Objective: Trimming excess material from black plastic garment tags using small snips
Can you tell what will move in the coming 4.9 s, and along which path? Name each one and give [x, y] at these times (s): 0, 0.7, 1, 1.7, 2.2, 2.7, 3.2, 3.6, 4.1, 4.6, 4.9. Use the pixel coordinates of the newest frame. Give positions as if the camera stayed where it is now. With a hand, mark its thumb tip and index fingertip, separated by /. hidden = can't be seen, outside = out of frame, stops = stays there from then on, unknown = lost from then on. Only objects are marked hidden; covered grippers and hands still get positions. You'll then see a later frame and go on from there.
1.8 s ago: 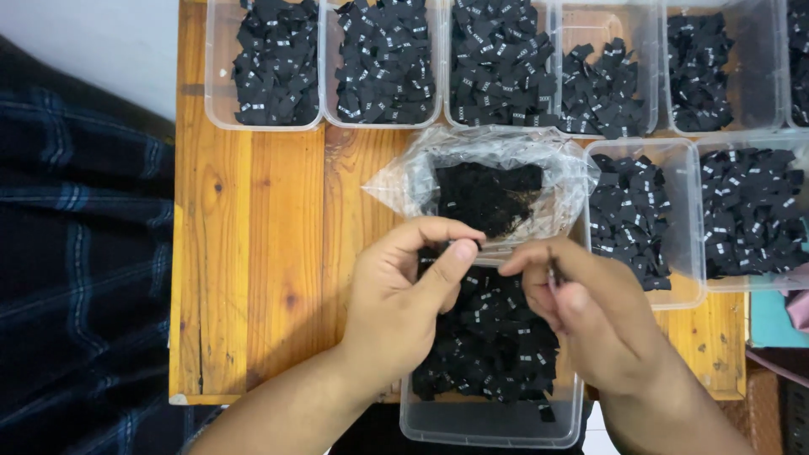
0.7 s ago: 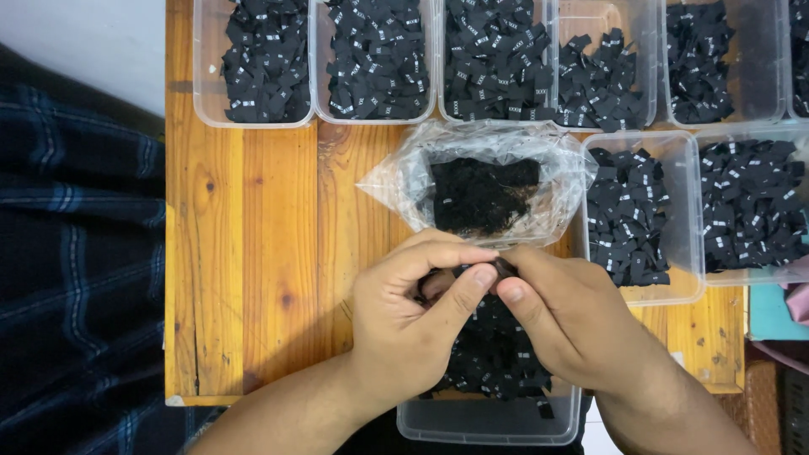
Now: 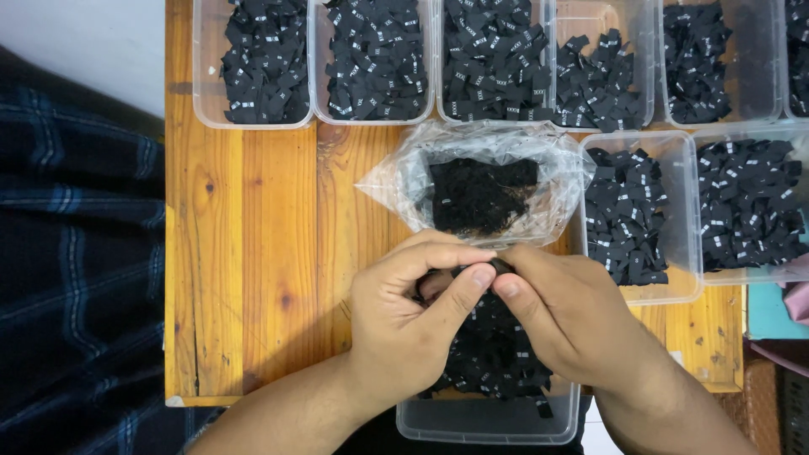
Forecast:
small pink-handled thread snips: [502, 267] [567, 275] [599, 291] [567, 332] [581, 298] [585, 296] [588, 298] [576, 292] [575, 282] [512, 305] [486, 303]
black garment size tag: [493, 264] [506, 275] [505, 262] [494, 263] [321, 123] [326, 107] hidden hidden hidden hidden hidden
small bunch of black garment tags: [423, 282] [428, 299] [430, 286] [430, 286] [269, 174] [275, 164] [280, 153] [447, 271] [442, 248] [400, 221] [391, 223]
left hand: [488, 271]/[492, 256] [491, 277]/[508, 252] [496, 285]/[486, 225] [492, 282]/[489, 281] [316, 134]/[318, 139] [323, 112]/[330, 117] [299, 149]/[315, 103] [447, 289]/[503, 216] [445, 257]/[477, 197] [407, 235]/[427, 200] [392, 228]/[412, 192]
right hand: [504, 281]/[489, 279] [507, 287]/[516, 269] [527, 276]/[538, 261] [506, 291]/[515, 272] [526, 264]/[532, 241] [524, 264]/[533, 242] [528, 266]/[533, 248] [513, 275]/[516, 258] [514, 265]/[514, 250] [491, 302]/[522, 287] [511, 308]/[522, 306]

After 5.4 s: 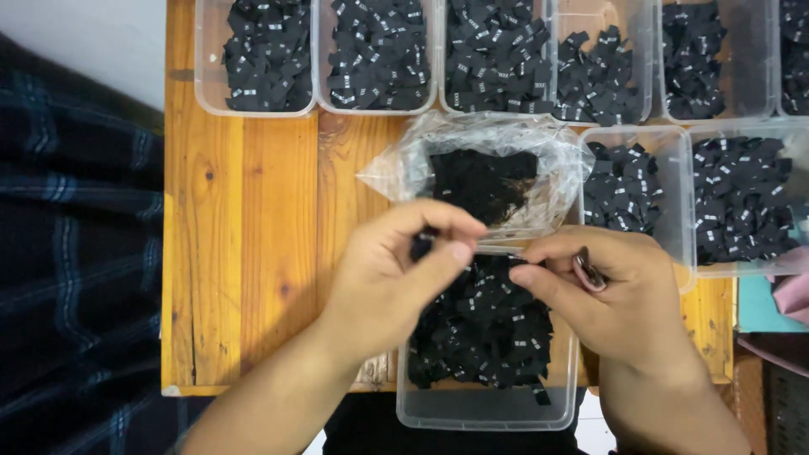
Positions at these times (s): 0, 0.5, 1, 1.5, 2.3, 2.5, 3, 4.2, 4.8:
small pink-handled thread snips: [588, 270] [568, 275] [576, 268] [551, 326] [592, 273] [595, 272] [545, 258] [506, 258] [508, 257]
black garment size tag: [516, 259] [496, 260] [488, 251] [498, 259] [508, 262] [510, 263] [468, 232] [480, 243] [480, 244]
small bunch of black garment tags: [422, 243] [431, 258] [428, 251] [440, 267] [432, 274] [432, 274] [409, 253] [418, 259] [417, 260]
left hand: [467, 247]/[482, 231] [488, 260]/[487, 257] [480, 247]/[480, 244] [494, 266]/[488, 273] [498, 268]/[500, 259] [500, 271]/[501, 261] [460, 239]/[467, 228] [473, 248]/[476, 242] [471, 249]/[477, 244]
right hand: [514, 274]/[524, 267] [498, 277]/[507, 271] [504, 276]/[508, 249] [513, 264]/[515, 254] [520, 270]/[523, 255] [526, 265]/[527, 258] [551, 263]/[495, 250] [508, 274]/[479, 245] [510, 274]/[480, 245]

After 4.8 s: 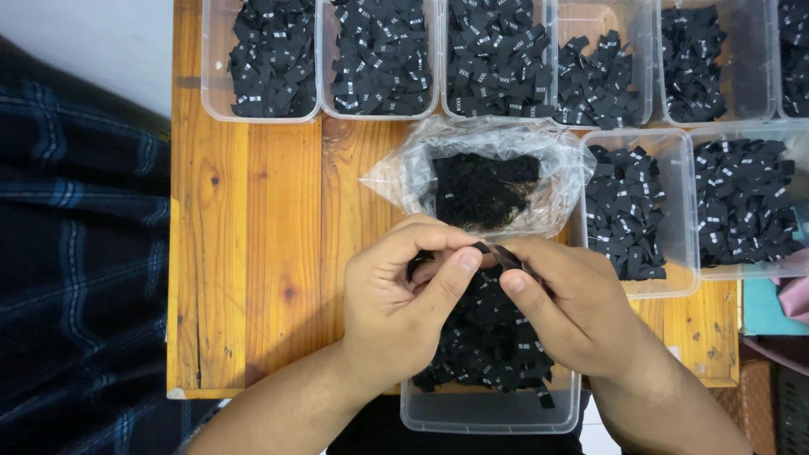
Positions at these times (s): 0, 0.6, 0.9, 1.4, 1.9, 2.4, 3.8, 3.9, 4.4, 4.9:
small pink-handled thread snips: [508, 259] [506, 260] [506, 262] [511, 260] [580, 257] [591, 248] [585, 250] [587, 251] [632, 237] [631, 239]
black garment size tag: [480, 246] [485, 249] [485, 249] [485, 252] [512, 271] [517, 261] [513, 257] [513, 257] [417, 179] [364, 100]
small bunch of black garment tags: [418, 263] [422, 264] [422, 265] [423, 266] [439, 277] [439, 277] [435, 273] [435, 273] [340, 225] [387, 237]
left hand: [471, 252]/[477, 246] [476, 255]/[480, 249] [477, 255]/[480, 249] [475, 255]/[480, 249] [512, 289]/[505, 269] [503, 274]/[509, 259] [493, 266]/[494, 272] [493, 264]/[493, 270] [399, 201]/[404, 215] [361, 111]/[366, 114]
right hand: [510, 276]/[481, 248] [508, 278]/[480, 254] [510, 279]/[480, 253] [515, 274]/[486, 261] [532, 266]/[527, 265] [545, 248]/[539, 256] [544, 247]/[539, 263] [546, 247]/[543, 269] [599, 231]/[577, 247] [580, 231]/[567, 215]

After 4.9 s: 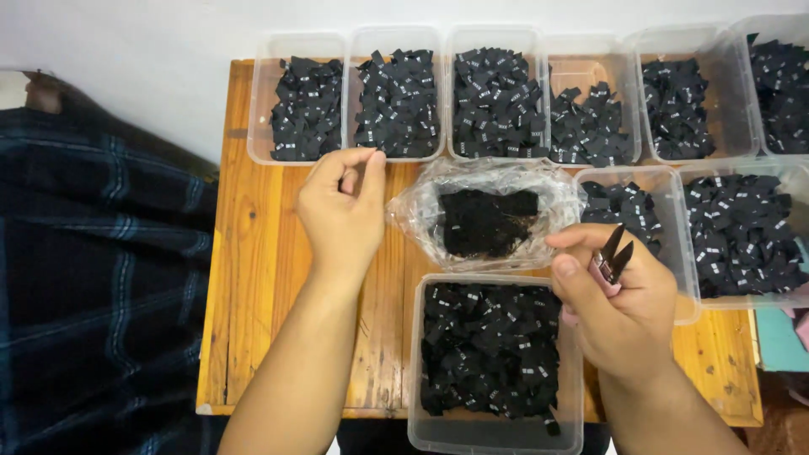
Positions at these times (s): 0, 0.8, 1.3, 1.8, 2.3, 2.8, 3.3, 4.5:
small pink-handled thread snips: [609, 264] [576, 288] [549, 284] [563, 309] [566, 287] [565, 290] [564, 289] [501, 274]
black garment size tag: hidden hidden [484, 279] [491, 290] [492, 283] [498, 290] [496, 288] [471, 277]
small bunch of black garment tags: [392, 261] [450, 277] [455, 285] [443, 287] [430, 290] [432, 301] [435, 299] [429, 283]
left hand: [375, 157]/[379, 159] [449, 292]/[474, 214] [476, 287]/[481, 227] [477, 280]/[504, 285] [476, 288]/[476, 278] [486, 296]/[486, 291] [487, 296]/[487, 288] [464, 279]/[466, 277]
right hand: [564, 257]/[552, 243] [527, 279]/[523, 257] [492, 286]/[501, 273] [497, 298]/[505, 287] [518, 290]/[509, 275] [507, 293]/[513, 291] [508, 292]/[511, 288] [497, 294]/[488, 269]

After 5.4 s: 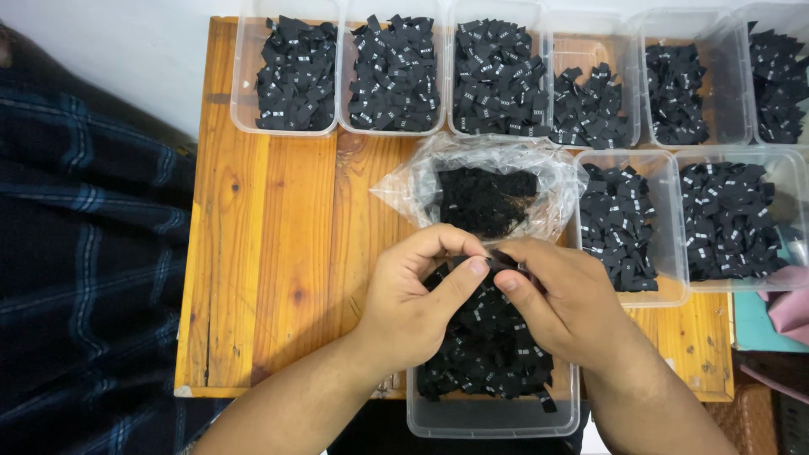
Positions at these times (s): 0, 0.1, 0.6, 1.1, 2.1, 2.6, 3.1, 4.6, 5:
small pink-handled thread snips: [504, 262] [505, 262] [503, 262] [557, 269] [570, 269] [572, 267] [552, 257] [504, 259] [504, 260]
black garment size tag: [489, 262] [489, 262] [490, 259] [508, 268] [505, 266] [507, 265] [484, 245] stops
left hand: [483, 259]/[487, 262] [482, 259]/[487, 262] [485, 261]/[486, 264] [495, 270]/[500, 259] [503, 275]/[504, 264] [504, 277]/[504, 260] [481, 253]/[489, 241] [481, 255]/[483, 250] [479, 253]/[484, 249]
right hand: [503, 276]/[483, 251] [503, 276]/[484, 253] [506, 274]/[487, 258] [502, 280]/[511, 253] [513, 268]/[517, 264] [515, 262]/[520, 263] [558, 272]/[513, 231] [504, 271]/[495, 248] [504, 271]/[494, 245]

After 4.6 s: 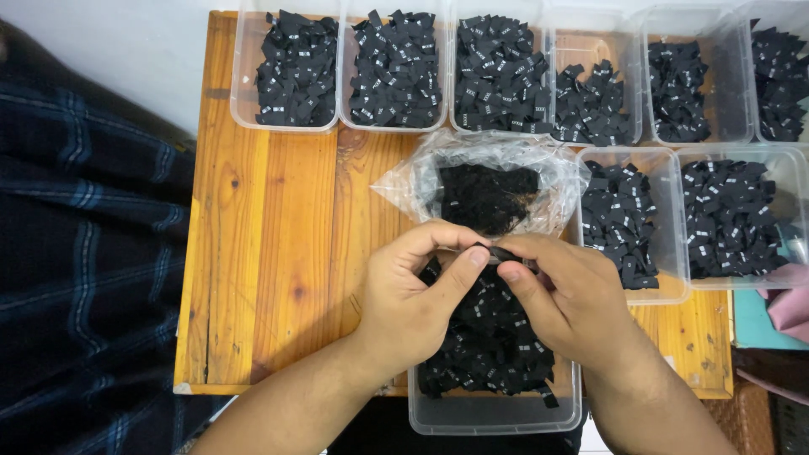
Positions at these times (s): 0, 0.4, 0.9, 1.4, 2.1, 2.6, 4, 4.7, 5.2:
small pink-handled thread snips: [506, 257] [506, 257] [506, 257] [561, 260] [619, 265] [622, 265] [570, 267] [580, 259] [578, 261]
black garment size tag: [484, 248] [483, 247] [485, 249] [493, 246] [438, 190] hidden hidden hidden hidden
small bunch of black garment tags: [430, 270] [430, 269] [431, 271] [434, 273] [373, 225] [366, 136] [487, 262] [460, 261] [456, 265]
left hand: [483, 252]/[485, 247] [481, 250]/[486, 246] [482, 253]/[487, 248] [485, 258]/[497, 235] [431, 202]/[432, 191] [398, 119]/[377, 67] [493, 264]/[519, 210] [511, 257]/[512, 248] [508, 259]/[510, 249]
right hand: [506, 268]/[497, 245] [506, 268]/[496, 242] [506, 268]/[498, 249] [525, 259]/[520, 229] [583, 273]/[577, 233] [584, 269]/[578, 232] [518, 257]/[519, 253] [522, 250]/[524, 243] [522, 258]/[524, 249]

